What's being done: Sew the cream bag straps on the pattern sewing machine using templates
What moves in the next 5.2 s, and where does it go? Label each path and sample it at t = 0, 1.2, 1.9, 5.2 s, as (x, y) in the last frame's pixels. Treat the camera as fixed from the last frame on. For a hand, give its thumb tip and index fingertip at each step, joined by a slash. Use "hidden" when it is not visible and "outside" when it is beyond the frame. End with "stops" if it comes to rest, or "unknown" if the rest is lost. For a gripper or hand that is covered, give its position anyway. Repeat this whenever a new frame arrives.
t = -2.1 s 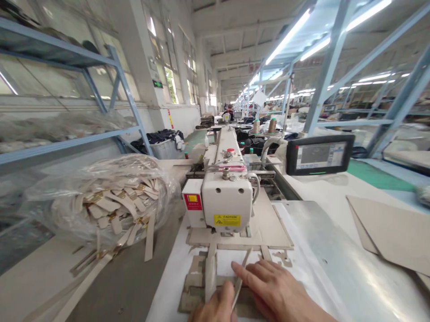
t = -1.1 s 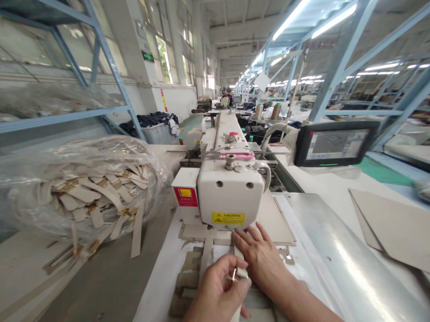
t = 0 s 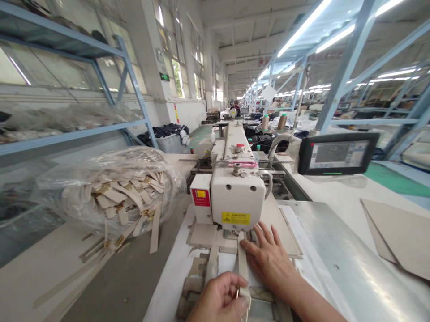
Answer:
cream bag panel with handle: (402, 236) (402, 236) (402, 236) (348, 294)
left hand: (248, 307)/(246, 291) (220, 314)/(233, 279) (225, 282)/(241, 255) outside
right hand: (248, 254)/(241, 243) (282, 288)/(253, 262) (282, 281)/(275, 285) unknown

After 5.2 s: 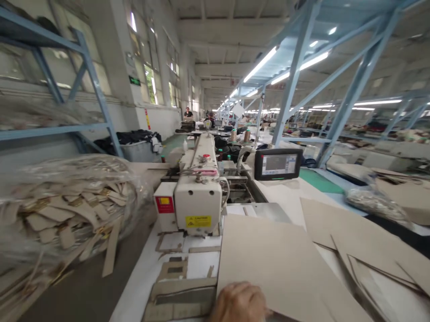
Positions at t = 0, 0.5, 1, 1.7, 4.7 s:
cream bag panel with handle: (275, 267) (239, 241) (223, 229) (224, 228) (226, 227)
left hand: (271, 305)/(265, 303) (212, 278)/(219, 265) (186, 258)/(198, 246) (190, 248)/(196, 240) (179, 263)/(187, 246)

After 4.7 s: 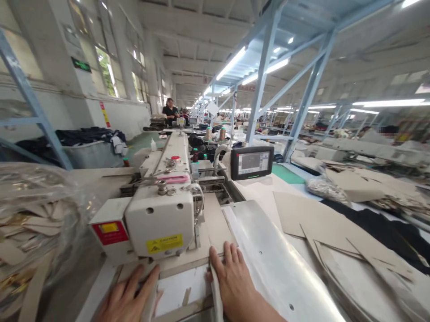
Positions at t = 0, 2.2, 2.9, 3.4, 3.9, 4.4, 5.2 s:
cream strap with gold buckle: hidden hidden (175, 284) (191, 321) outside stops
right hand: (209, 272)/(212, 249) (230, 262)/(219, 255) (199, 300)/(181, 280) (191, 272)/(180, 260) (185, 270)/(182, 262) (188, 260)/(187, 264) (192, 263)/(184, 258)

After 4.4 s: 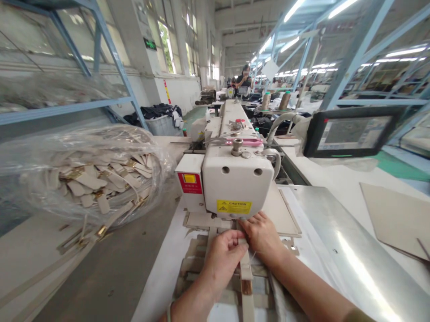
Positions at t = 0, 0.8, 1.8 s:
cream strap with gold buckle: (246, 279) (243, 278) (235, 282)
left hand: (248, 246)/(247, 239) (248, 246)/(244, 235) (233, 259)/(240, 238)
right hand: (241, 226)/(239, 228) (245, 230)/(237, 223) (247, 236)/(234, 229)

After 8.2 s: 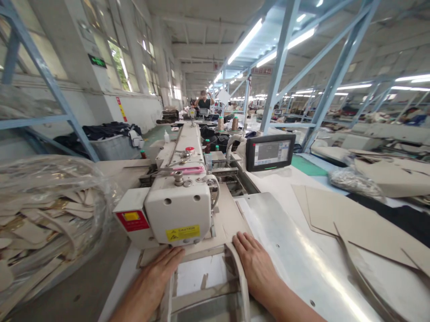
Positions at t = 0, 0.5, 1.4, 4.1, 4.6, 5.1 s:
cream strap with gold buckle: outside outside outside outside outside (193, 303)
left hand: (163, 270)/(186, 253) (163, 270)/(185, 253) (168, 274)/(178, 254) outside unknown

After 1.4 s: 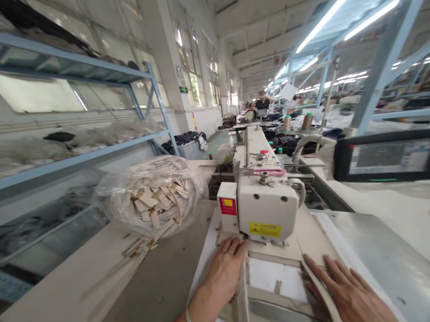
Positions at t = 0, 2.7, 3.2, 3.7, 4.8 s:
cream strap with gold buckle: (152, 242) (147, 248) (197, 267) (275, 296) (238, 285)
left hand: (243, 260)/(250, 246) (137, 260)/(143, 262) unknown

